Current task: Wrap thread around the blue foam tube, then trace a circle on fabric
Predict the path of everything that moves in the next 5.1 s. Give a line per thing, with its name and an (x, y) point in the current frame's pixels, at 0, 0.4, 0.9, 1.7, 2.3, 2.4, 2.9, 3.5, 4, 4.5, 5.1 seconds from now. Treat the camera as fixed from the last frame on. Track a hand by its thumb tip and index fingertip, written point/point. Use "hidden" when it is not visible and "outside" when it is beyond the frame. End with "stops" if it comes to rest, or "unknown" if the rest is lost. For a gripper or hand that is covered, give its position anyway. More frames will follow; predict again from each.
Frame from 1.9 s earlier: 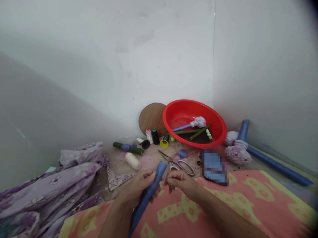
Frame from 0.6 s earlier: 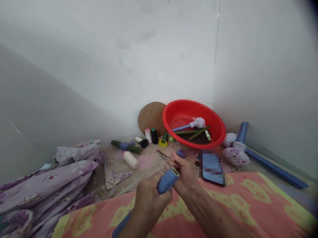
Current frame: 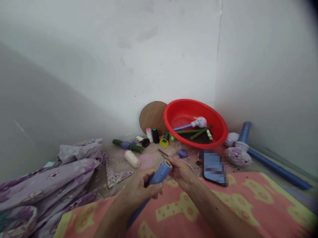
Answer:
blue foam tube: (152, 186) (154, 187) (160, 203) (140, 190) (139, 188) (137, 187) (129, 204) stops
left hand: (164, 185)/(164, 185) (172, 194)/(168, 188) (174, 188)/(169, 207) (155, 173)/(158, 181) (158, 171)/(158, 181) (156, 169)/(156, 178) (158, 176)/(158, 187) (162, 183)/(162, 191) (161, 183)/(162, 190) (159, 188)/(162, 188) (161, 191)/(165, 188)
right hand: (170, 158)/(170, 162) (168, 160)/(170, 167) (162, 166)/(164, 172) (161, 173)/(163, 182) unknown

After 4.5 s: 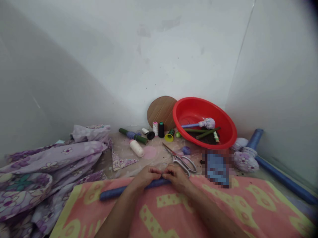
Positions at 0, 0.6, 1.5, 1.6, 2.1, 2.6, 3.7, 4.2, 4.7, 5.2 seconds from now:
left hand: (162, 177)/(165, 178) (164, 181)/(168, 179) (163, 180)/(165, 180) (163, 181)/(165, 179) (163, 180)/(164, 178) (161, 177)/(162, 178) (160, 171)/(158, 176) (161, 176)/(158, 178) (158, 170)/(158, 173) (161, 170)/(159, 172)
right hand: (164, 175)/(164, 178) (166, 176)/(165, 169) (170, 184)/(165, 177) (170, 184)/(165, 178) (168, 182)/(165, 178) (168, 181)/(164, 177) (167, 183)/(163, 177) (167, 182)/(163, 177) (165, 185)/(160, 179) (161, 183)/(160, 182)

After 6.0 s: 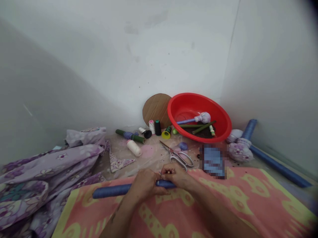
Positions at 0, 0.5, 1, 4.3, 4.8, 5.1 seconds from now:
blue foam tube: (133, 189) (130, 186) (127, 186) (128, 193) stops
metal scissors: (175, 155) (175, 155) (175, 155) (177, 204) (170, 196) (168, 192)
left hand: (167, 190)/(159, 185) (164, 184)/(158, 180) (162, 182)/(157, 179) unknown
right hand: (162, 178)/(164, 179) (163, 174)/(163, 177) (162, 174)/(162, 176) (181, 193)/(174, 219) (170, 184)/(166, 205) (167, 183)/(161, 200)

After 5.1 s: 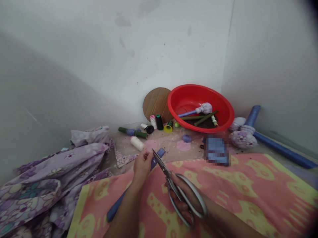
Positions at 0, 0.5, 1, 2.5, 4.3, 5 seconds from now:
blue foam tube: (135, 184) (135, 184) (135, 184) (139, 186) (148, 201) (142, 190)
metal scissors: (173, 181) (174, 146) stops
right hand: (172, 173)/(167, 189) (173, 150)/(174, 150) (170, 150)/(168, 148) (167, 159)/(164, 159) (268, 215)/(255, 208) (171, 168)/(167, 164)

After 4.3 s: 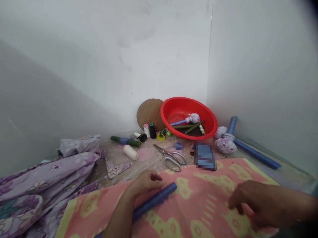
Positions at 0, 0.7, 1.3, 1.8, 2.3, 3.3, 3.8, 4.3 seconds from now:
blue foam tube: (141, 210) (135, 199) (134, 183) (132, 179) (143, 166) (160, 133) (203, 126) hidden
left hand: (165, 183)/(163, 184) (160, 181)/(162, 182) (151, 170)/(149, 167) (150, 172)/(155, 165) (160, 166)/(164, 161) (171, 181)/(170, 161) (159, 184)/(159, 168) (161, 194)/(157, 177)
right hand: (247, 212)/(236, 207) (164, 174)/(160, 172) (161, 159)/(160, 157) (165, 172)/(157, 162) (169, 169)/(163, 163) (173, 149)/(174, 147) (194, 136)/(194, 142) unknown

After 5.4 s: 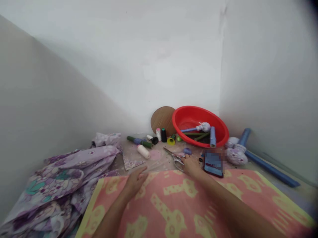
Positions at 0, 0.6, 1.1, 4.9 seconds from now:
pink and yellow towel: (184, 202) (184, 217) (183, 216) (193, 213)
left hand: (146, 173)/(148, 167) (124, 176)/(118, 181) (106, 186)/(119, 189) (109, 212)/(108, 200)
right hand: (182, 164)/(181, 163) (135, 191)/(136, 168) (130, 164)/(127, 173) (143, 200)/(138, 190)

